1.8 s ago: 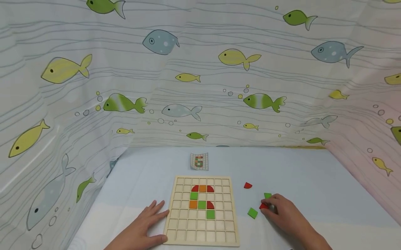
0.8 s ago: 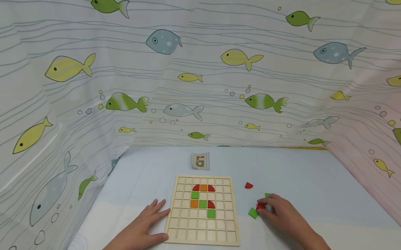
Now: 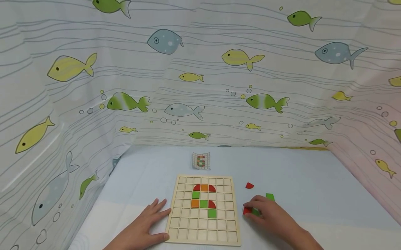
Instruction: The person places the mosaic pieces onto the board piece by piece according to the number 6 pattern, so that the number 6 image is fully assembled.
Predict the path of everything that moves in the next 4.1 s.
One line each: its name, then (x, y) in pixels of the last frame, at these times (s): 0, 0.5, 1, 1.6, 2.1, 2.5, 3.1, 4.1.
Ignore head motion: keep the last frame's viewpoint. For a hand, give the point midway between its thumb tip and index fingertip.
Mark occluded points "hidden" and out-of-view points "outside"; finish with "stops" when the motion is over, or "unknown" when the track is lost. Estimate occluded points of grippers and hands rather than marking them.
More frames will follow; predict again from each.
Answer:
red quarter-circle mosaic piece: (247, 211) (233, 216) (219, 219) (212, 222) stops
right hand: (242, 214) (227, 218) (212, 222) (206, 226) (204, 226) (204, 226) (214, 217) (247, 210)

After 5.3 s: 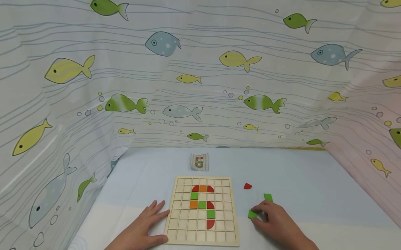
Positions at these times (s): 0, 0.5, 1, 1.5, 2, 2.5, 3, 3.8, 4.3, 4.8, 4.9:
green square mosaic piece: (253, 214) (241, 214) (220, 215) (207, 222) (202, 224) stops
right hand: (249, 217) (238, 217) (217, 219) (201, 226) (198, 228) (195, 228) (197, 225) (234, 188) (244, 191) (245, 194) (245, 195)

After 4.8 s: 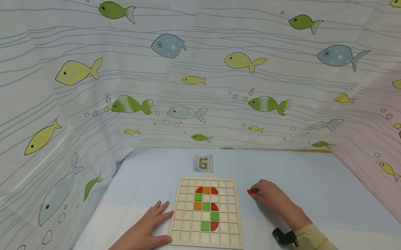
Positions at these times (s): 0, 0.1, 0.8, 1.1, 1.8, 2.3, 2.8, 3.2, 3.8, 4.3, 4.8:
red quarter-circle mosaic piece: (251, 192) (251, 193) (241, 195) (232, 199) (210, 213) (197, 222) (196, 224) stops
right hand: (249, 196) (250, 197) (237, 199) (229, 203) (207, 217) (194, 226) (194, 230) (194, 230) (208, 220) (235, 207) (257, 202)

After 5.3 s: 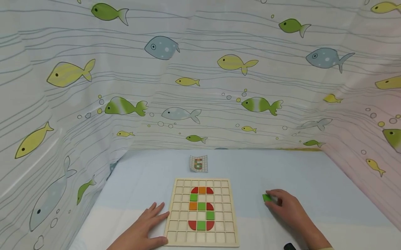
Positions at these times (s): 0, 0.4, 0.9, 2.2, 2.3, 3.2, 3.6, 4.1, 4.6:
green square mosaic piece: (267, 198) (266, 200) (264, 198) (221, 202) (218, 204) (202, 212) (196, 214) (192, 216) (192, 216)
right hand: (262, 201) (262, 202) (260, 200) (216, 206) (213, 207) (197, 216) (191, 219) (187, 220) (187, 220)

